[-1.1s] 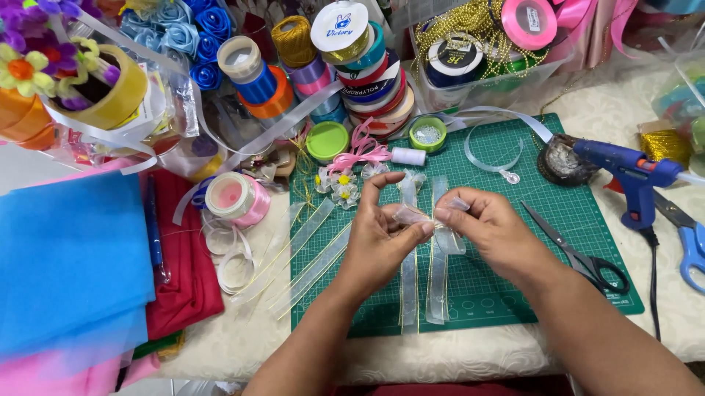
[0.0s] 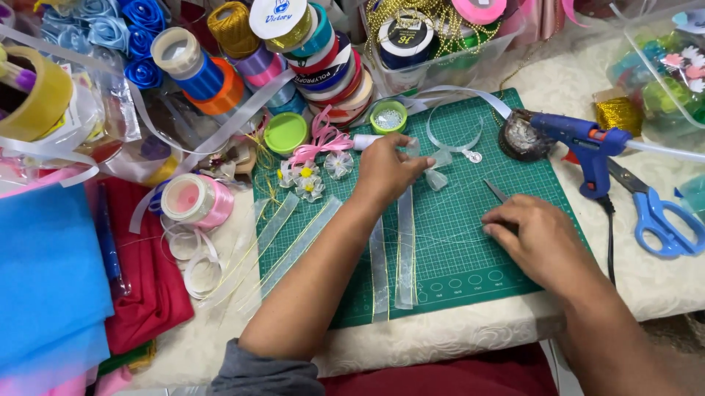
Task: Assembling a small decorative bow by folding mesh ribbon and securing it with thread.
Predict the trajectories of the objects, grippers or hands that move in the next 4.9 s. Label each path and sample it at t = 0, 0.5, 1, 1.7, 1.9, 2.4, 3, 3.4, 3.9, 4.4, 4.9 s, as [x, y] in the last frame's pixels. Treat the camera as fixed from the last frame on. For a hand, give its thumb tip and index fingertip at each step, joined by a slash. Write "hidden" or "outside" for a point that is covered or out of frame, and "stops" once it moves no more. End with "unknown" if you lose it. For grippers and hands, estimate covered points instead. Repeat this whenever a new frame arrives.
needle with thin white thread: [452, 240] [452, 240] [443, 240] [422, 240] [420, 240] [425, 242] [420, 259] [420, 256] [421, 259] [417, 267] [422, 270]
left hand: [431, 159]/[410, 145] [370, 199]/[369, 195] [393, 250]/[391, 242] [397, 238]/[391, 235] [403, 242]/[399, 239] [412, 246]/[401, 229] [417, 259]/[418, 260] [399, 247]/[409, 249] [417, 259]/[425, 255] [414, 274]/[412, 276] [417, 277]/[416, 275]
right hand: [486, 227]/[484, 221] [511, 244]/[508, 235] [495, 254]/[487, 242] [448, 253]/[443, 238] [425, 253]/[428, 231] [430, 238]/[429, 238] [424, 269]/[422, 262] [433, 258]/[430, 257] [423, 267]/[423, 263] [427, 274]/[424, 275] [430, 273]/[428, 270]

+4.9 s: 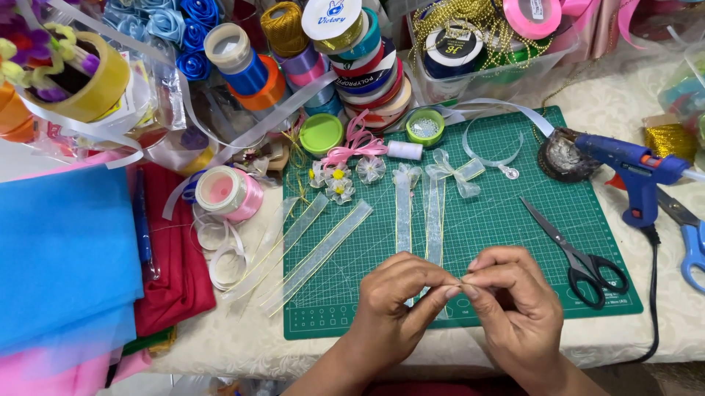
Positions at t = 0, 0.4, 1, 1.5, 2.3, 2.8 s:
left hand: [458, 289]/[456, 287] [464, 296]/[462, 294] [459, 287]/[459, 284] [465, 295]/[463, 277] [439, 269]/[441, 269] [287, 205]/[238, 162]
right hand: [468, 286]/[466, 282] [476, 290]/[496, 278] [471, 281]/[466, 276] [463, 283]/[454, 286] [474, 274]/[472, 265] [512, 240]/[511, 211]

